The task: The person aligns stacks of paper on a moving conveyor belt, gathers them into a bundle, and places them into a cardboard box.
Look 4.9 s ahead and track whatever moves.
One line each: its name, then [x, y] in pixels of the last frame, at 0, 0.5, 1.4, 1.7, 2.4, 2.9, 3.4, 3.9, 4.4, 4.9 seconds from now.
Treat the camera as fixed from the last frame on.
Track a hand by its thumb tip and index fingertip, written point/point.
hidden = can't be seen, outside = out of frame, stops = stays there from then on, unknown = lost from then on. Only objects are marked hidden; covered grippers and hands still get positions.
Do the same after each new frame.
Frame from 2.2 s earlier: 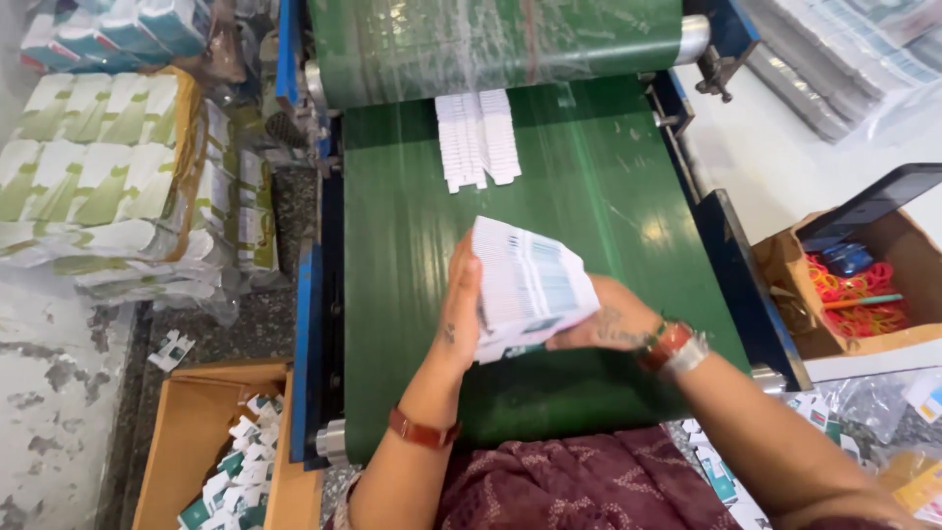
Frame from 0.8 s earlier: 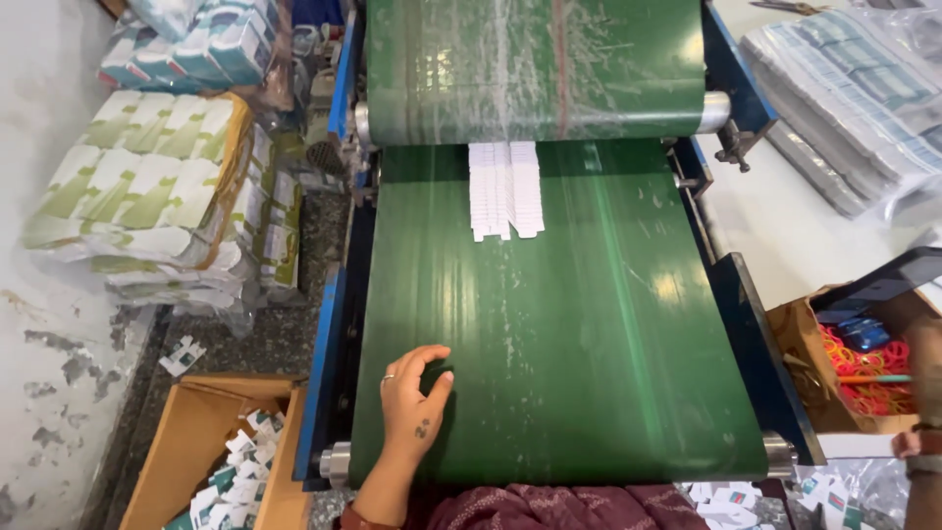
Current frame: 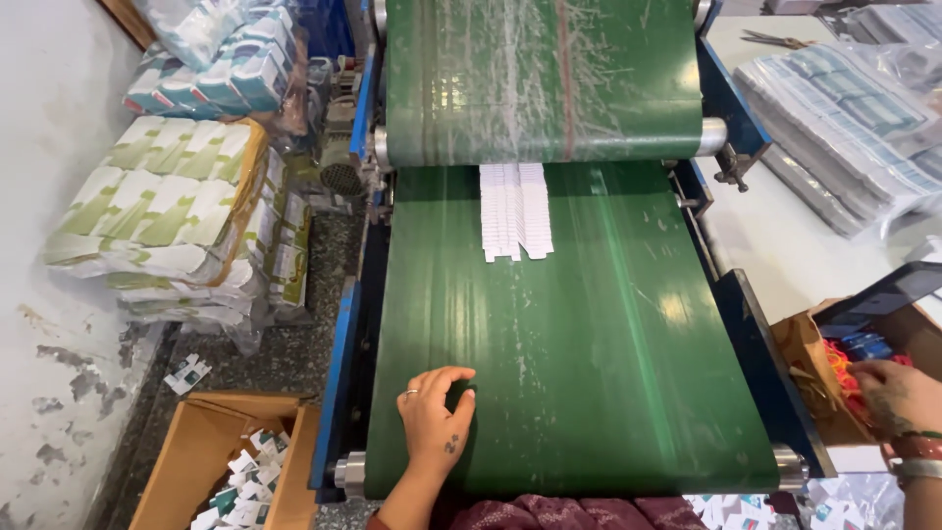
yellow rubber band: hidden hidden hidden [857, 344] [545, 429] [579, 393] [614, 376] [624, 336] [633, 377] [627, 359]
left hand: [471, 394]/[469, 376] [472, 398]/[471, 380] [475, 404]/[474, 386] [485, 408]/[483, 389] [528, 416]/[519, 416] [544, 428]/[531, 378] [519, 424]/[475, 365] [528, 438]/[491, 374] [523, 421]/[483, 361] [522, 420]/[482, 363]
right hand: [855, 369]/[855, 369] [839, 378]/[848, 366] [835, 366]/[843, 373] [857, 358]/[860, 358] [570, 450]/[574, 453] [567, 461]/[553, 396] [560, 430]/[592, 355] [560, 381]/[608, 315] [574, 423]/[610, 355] [573, 400]/[618, 336]

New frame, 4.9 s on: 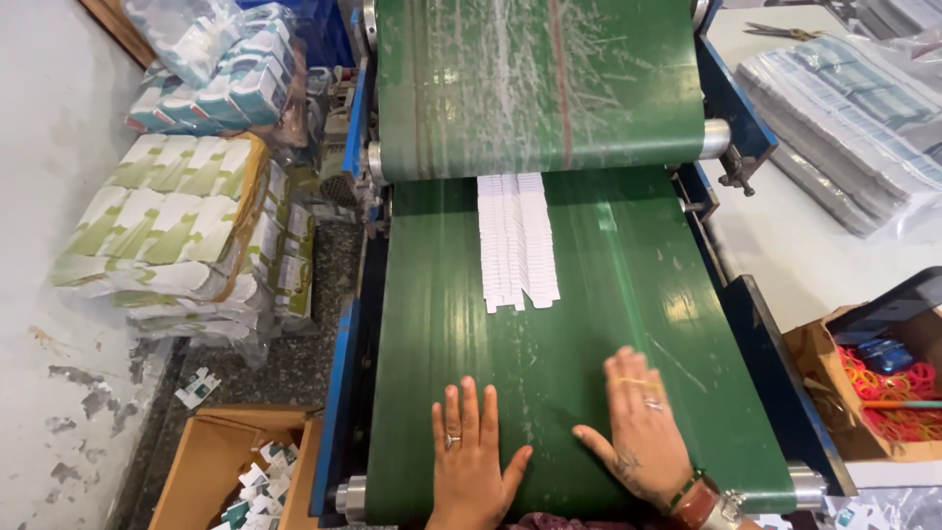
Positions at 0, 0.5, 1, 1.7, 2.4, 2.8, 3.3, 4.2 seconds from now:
yellow rubber band: [636, 383] [634, 344] [620, 313] [637, 365] hidden hidden hidden hidden
left hand: [528, 447]/[485, 388] [530, 458]/[494, 398] [521, 435]/[498, 405] [512, 393]/[464, 347] [500, 258]/[493, 253] [508, 270]/[490, 253] [508, 272]/[486, 254] [508, 278]/[485, 257]
right hand: [580, 425]/[626, 359] [575, 373]/[606, 330] [571, 348]/[597, 313] [588, 405]/[620, 350] [553, 251]/[553, 248] [560, 263]/[564, 252] stops

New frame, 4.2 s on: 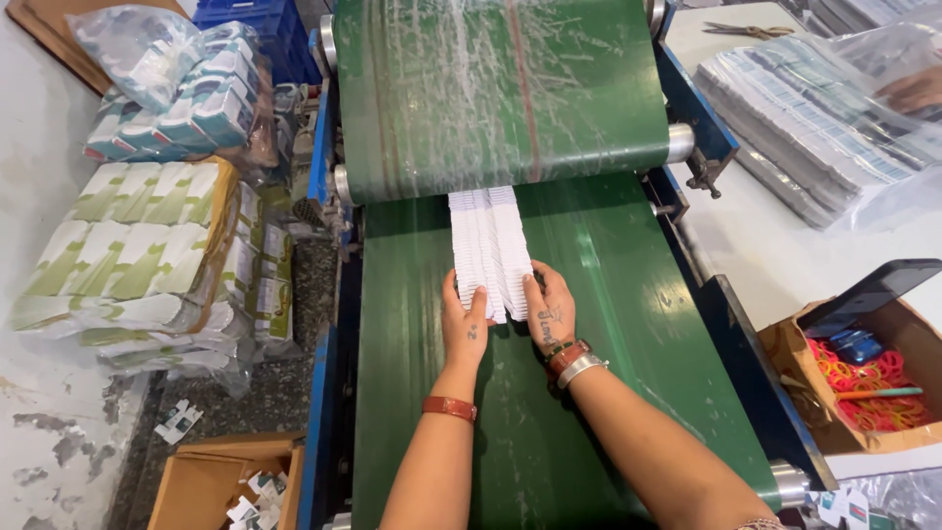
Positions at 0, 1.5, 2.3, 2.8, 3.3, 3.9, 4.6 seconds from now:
left hand: [481, 289]/[458, 269] [482, 296]/[456, 276] [484, 301]/[458, 280] [485, 303]/[459, 282] [489, 307]/[460, 286] stops
right hand: [529, 278]/[532, 264] [527, 284]/[532, 270] [529, 289]/[533, 274] [530, 292]/[534, 277] [533, 293]/[535, 278] [536, 297]/[538, 282] [534, 302]/[539, 285]

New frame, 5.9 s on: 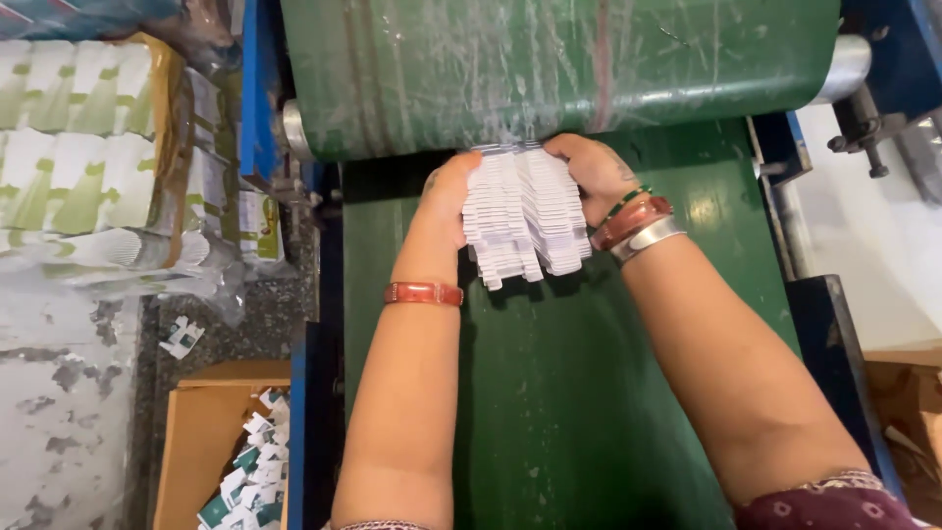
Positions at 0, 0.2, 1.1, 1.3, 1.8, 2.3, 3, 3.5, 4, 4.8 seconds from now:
bundle of white and teal flat cartons: [524, 213] [516, 239] outside outside [659, 516] [579, 431] [558, 427] [537, 445] [500, 475] [517, 470]
yellow rubber band: hidden hidden hidden hidden hidden [866, 435] [633, 416] [583, 418] [533, 421] hidden
left hand: [475, 154]/[494, 160] [480, 194]/[480, 178] outside outside outside/[594, 512] [543, 467]/[557, 355] [536, 454]/[551, 336] [552, 452]/[527, 363] [426, 528]/[428, 528] [346, 444]/[343, 385]
right hand: [546, 148]/[530, 163] [545, 183]/[534, 196] outside outside [578, 501]/[545, 485] [896, 488]/[831, 363] [623, 440]/[623, 370] [547, 484]/[522, 408] [528, 511]/[496, 428] [586, 517]/[604, 369]

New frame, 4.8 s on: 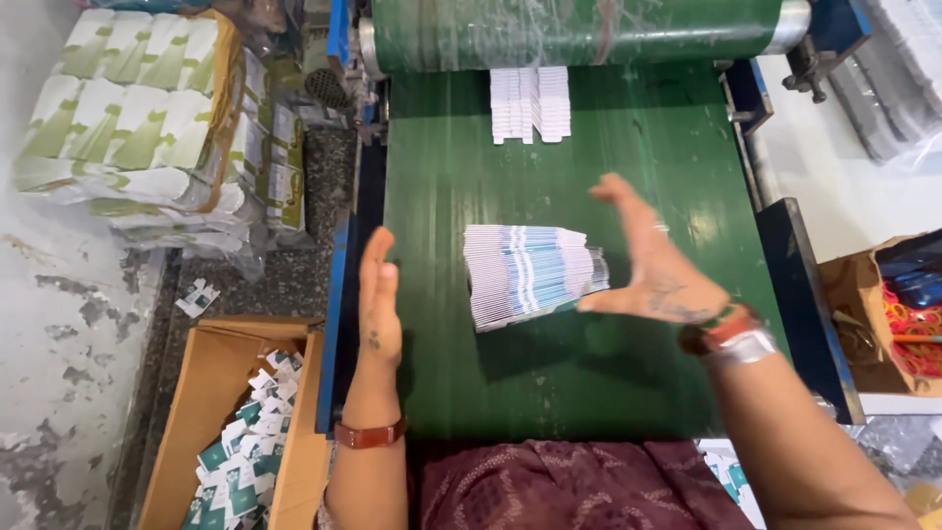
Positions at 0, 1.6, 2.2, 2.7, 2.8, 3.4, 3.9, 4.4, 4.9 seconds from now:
yellow rubber band: hidden hidden hidden hidden [583, 312] [574, 334] [561, 362] [566, 352] [559, 352]
red rubber band: hidden hidden hidden hidden hidden hidden [587, 399] [869, 279] hidden
left hand: [398, 269]/[395, 237] [472, 336]/[465, 306] [502, 343]/[500, 320] [536, 331]/[532, 305] [564, 330]/[553, 294] [570, 343]/[563, 333] [544, 326]/[536, 329] [563, 351]/[557, 348] [560, 350]/[552, 345]

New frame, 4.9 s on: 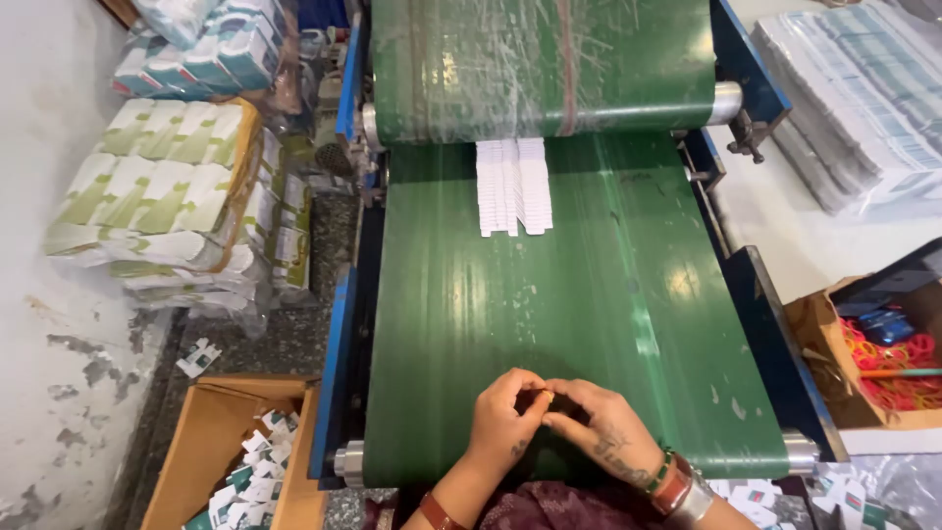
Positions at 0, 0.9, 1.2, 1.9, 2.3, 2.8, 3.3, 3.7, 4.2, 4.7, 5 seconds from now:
yellow rubber band: [548, 395] [594, 370] [605, 385] [735, 312] [729, 311] [732, 313] [671, 290] [627, 271] [625, 278] stops
left hand: [548, 392]/[540, 388] [577, 435]/[664, 399] [639, 428]/[683, 381] [459, 323]/[425, 290] [471, 326]/[432, 289] [470, 326]/[434, 289] [468, 298]/[436, 276] [497, 313]/[466, 275] stops
right hand: [551, 421]/[549, 385] [589, 396]/[576, 358] [591, 405]/[579, 366] [663, 337]/[716, 294] [660, 329]/[711, 292] [661, 328]/[712, 293] [625, 316]/[662, 277] [569, 300]/[607, 257] [571, 302]/[607, 259] stops

